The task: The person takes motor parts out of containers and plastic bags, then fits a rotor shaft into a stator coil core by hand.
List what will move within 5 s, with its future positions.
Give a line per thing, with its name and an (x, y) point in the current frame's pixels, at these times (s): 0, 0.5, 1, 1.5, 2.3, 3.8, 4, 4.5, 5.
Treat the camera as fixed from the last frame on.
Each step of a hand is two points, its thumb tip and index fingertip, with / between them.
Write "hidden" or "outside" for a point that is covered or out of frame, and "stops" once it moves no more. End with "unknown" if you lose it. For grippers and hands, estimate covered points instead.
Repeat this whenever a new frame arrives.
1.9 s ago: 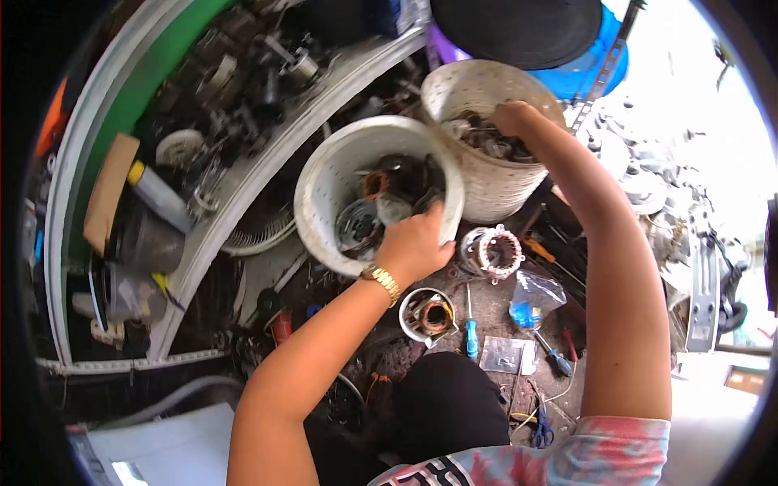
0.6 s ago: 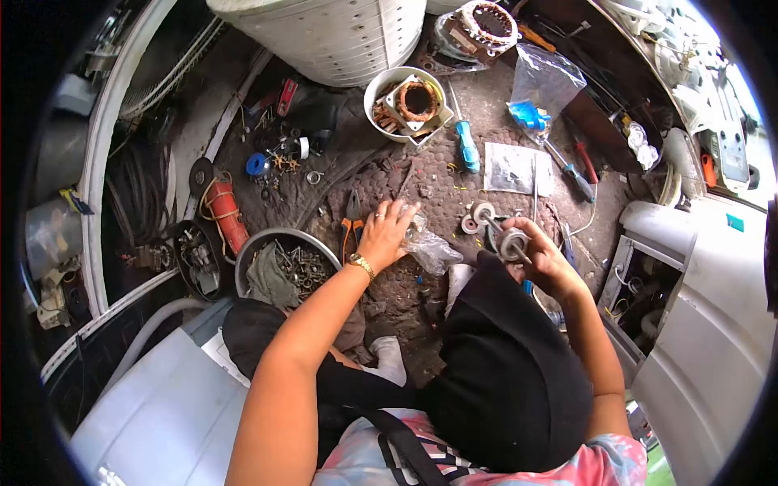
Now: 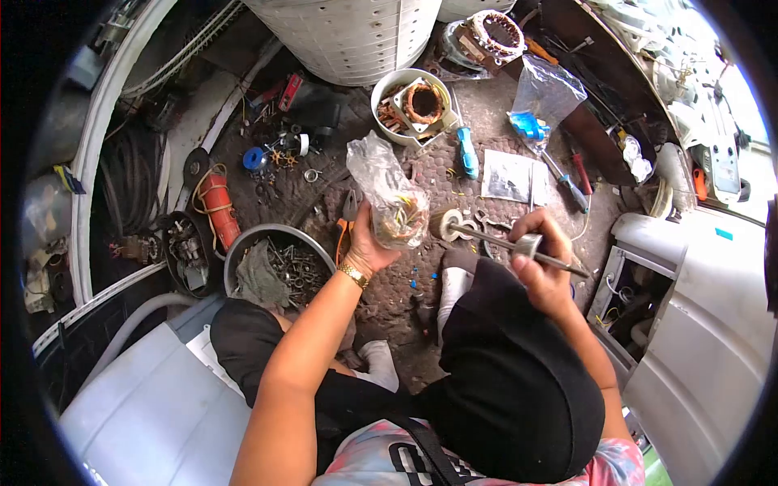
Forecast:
square stator with copper coils: (400, 219) (425, 228) (425, 231) (399, 212) (402, 219) (414, 225) (418, 227) (455, 217) (446, 211)
clear crumpled plastic bag: (385, 187) (416, 191) (418, 193) (428, 204) (423, 220) (412, 223) (411, 229) (402, 229) (426, 279)
steel shaft with two rotors: (504, 243) (474, 248) (467, 248) (492, 235) hidden hidden hidden hidden hidden
left hand: (364, 193)/(404, 188) (396, 199)/(436, 198) (398, 203)/(435, 199) (416, 221)/(396, 191) (370, 201)/(371, 202) (390, 200)/(393, 204) (385, 205)/(386, 202) (357, 214)/(357, 208) (444, 234)/(442, 210)
right hand: (514, 258)/(517, 239) (472, 269)/(480, 245) (460, 263)/(468, 242) (488, 264)/(494, 245) (453, 237)/(465, 222) (424, 243)/(422, 217) (424, 244)/(430, 221) (474, 215)/(468, 217) (464, 214)/(446, 221)

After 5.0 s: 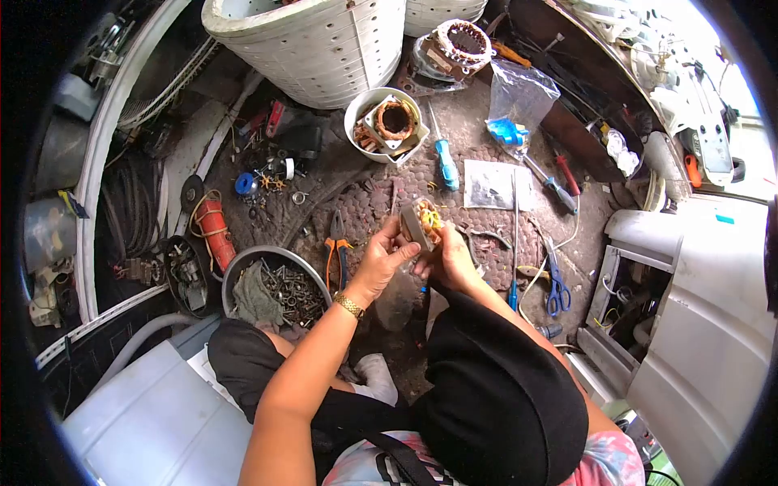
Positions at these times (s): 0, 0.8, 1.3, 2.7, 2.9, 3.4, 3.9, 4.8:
square stator with copper coils: (422, 224) (417, 227) (410, 234) (413, 238) (414, 237) (419, 236) stops
steel shaft with two rotors: hidden hidden hidden (467, 236) (456, 244) (448, 245) (447, 247) (446, 235)
left hand: (418, 247)/(417, 223) (397, 251)/(385, 239) (364, 242)/(371, 233) (390, 230)/(402, 239) (390, 229)/(405, 238) (396, 228)/(408, 239) (402, 229)/(410, 238) (404, 228)/(414, 239)
right hand: (441, 225)/(425, 233) (430, 229)/(422, 231) (422, 239)/(432, 233) (450, 239)/(449, 235) (439, 248)/(438, 246) (438, 248)/(432, 244) (438, 250)/(434, 246) (437, 244)/(440, 232)

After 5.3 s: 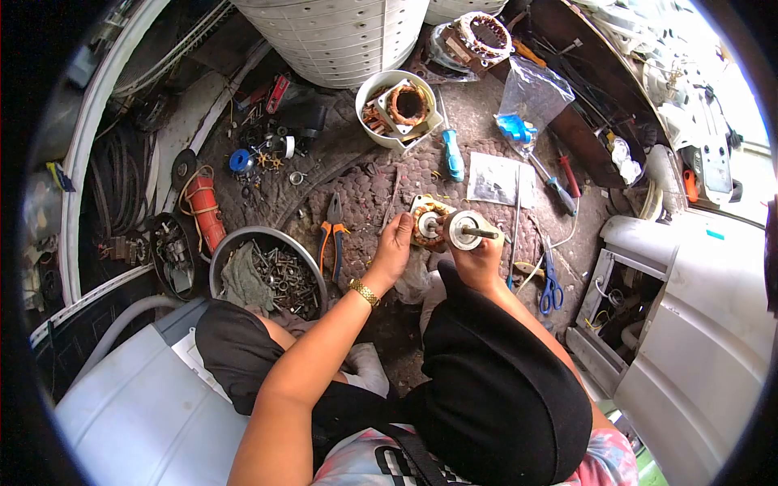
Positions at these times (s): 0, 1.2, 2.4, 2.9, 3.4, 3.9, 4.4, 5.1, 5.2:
square stator with copper coils: (429, 222) (430, 223) (418, 225) (405, 222) (402, 219) (430, 222) (444, 226) (449, 228) (439, 224)
steel shaft with two rotors: (456, 228) (455, 227) (516, 212) (487, 255) (502, 234) (493, 251) (481, 249) (479, 244) (495, 242)
left hand: (407, 212)/(422, 221) (408, 211)/(423, 224) (393, 214)/(405, 228) (379, 210)/(398, 216) (375, 209)/(393, 215) (409, 212)/(415, 226) (423, 215)/(426, 231) (427, 216)/(437, 220) (418, 214)/(428, 222)
right hand: (446, 234)/(452, 226) (442, 229)/(455, 221) (504, 219)/(507, 212) (490, 290)/(486, 243) (509, 270)/(508, 257) (509, 270)/(518, 269) (487, 263)/(496, 258) (484, 256)/(494, 251) (510, 250)/(518, 248)

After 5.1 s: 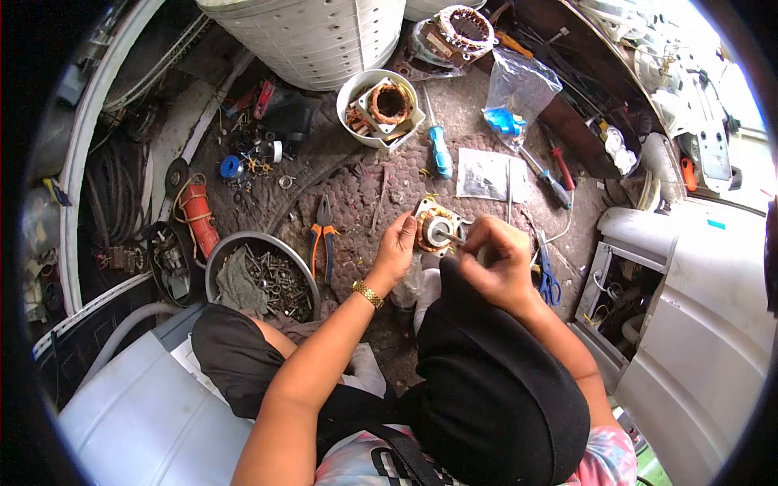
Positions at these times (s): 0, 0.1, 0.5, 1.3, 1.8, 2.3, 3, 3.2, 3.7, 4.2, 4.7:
square stator with copper coils: (435, 226) (426, 223) (378, 224) (389, 224) (396, 222) (400, 225) (405, 227) (404, 227) (406, 227) (408, 227) (399, 221)
steel shaft with two rotors: (461, 242) (477, 239) (515, 206) (452, 246) (446, 249) (442, 243) (444, 242) (444, 244) (446, 242) (452, 240) (481, 214)
left hand: (412, 215)/(423, 218) (404, 213)/(415, 221) (350, 211)/(369, 217) (356, 210)/(383, 215) (365, 208)/(387, 219) (373, 207)/(399, 219) (377, 209)/(400, 225) (375, 208)/(399, 224) (376, 207)/(402, 222) (380, 207)/(404, 220) (372, 200)/(394, 212)
right hand: (466, 254)/(476, 249) (492, 247)/(501, 245) (543, 232)/(514, 206) (422, 251)/(411, 245) (413, 254)/(405, 241) (416, 246)/(412, 236) (423, 246)/(422, 238) (421, 244)/(418, 236) (425, 240)/(419, 233) (423, 243)/(422, 233) (460, 213)/(464, 205)

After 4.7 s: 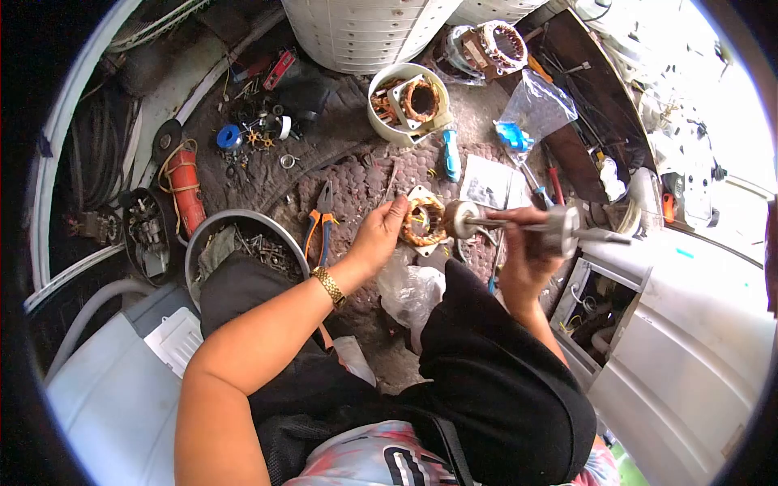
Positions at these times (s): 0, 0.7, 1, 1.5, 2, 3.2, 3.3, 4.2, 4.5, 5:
square stator with copper coils: (423, 220) (394, 199) (423, 213) (461, 262) (445, 237) (445, 233) (438, 234) (441, 234) (447, 248) (390, 213)
clear crumpled plastic bag: (411, 292) (411, 292) (411, 292) (413, 221) (467, 177) (456, 191) (455, 194) (455, 228) (470, 251) (430, 195)
steel shaft with two rotors: (517, 226) (497, 217) (495, 221) (495, 221) (495, 221) (495, 221) (495, 221) (495, 221) (495, 221) hidden
left hand: (403, 195)/(414, 210) (366, 178)/(383, 188) (400, 194)/(416, 205) (318, 143)/(349, 146) (438, 229)/(425, 210) (420, 210)/(425, 215) (415, 207)/(422, 210) (454, 293)/(476, 278) (463, 211)/(430, 136) (392, 209)/(408, 201)
right hand: (503, 223)/(509, 217) (502, 224)/(507, 221) (425, 216)/(422, 199) (464, 252)/(431, 220) (445, 233)/(443, 213) (442, 235)/(444, 213) (438, 236)/(441, 212) (453, 235)/(443, 222) (461, 236)/(435, 216) (469, 203)/(488, 148)

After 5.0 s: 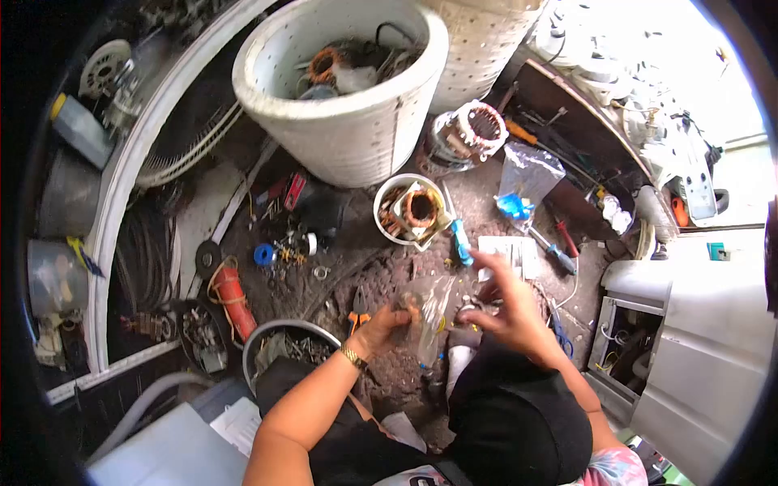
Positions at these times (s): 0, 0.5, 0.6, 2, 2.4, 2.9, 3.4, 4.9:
square stator with copper coils: (411, 318) (428, 295) (421, 312) hidden hidden hidden hidden hidden
clear crumpled plastic bag: (429, 316) (437, 296) (429, 308) hidden hidden hidden hidden hidden
left hand: (411, 317)/(425, 303) (424, 268)/(442, 240) (411, 279)/(430, 257) unknown
right hand: (464, 311)/(471, 263) (451, 172)/(450, 175) (483, 141)/(476, 133) unknown

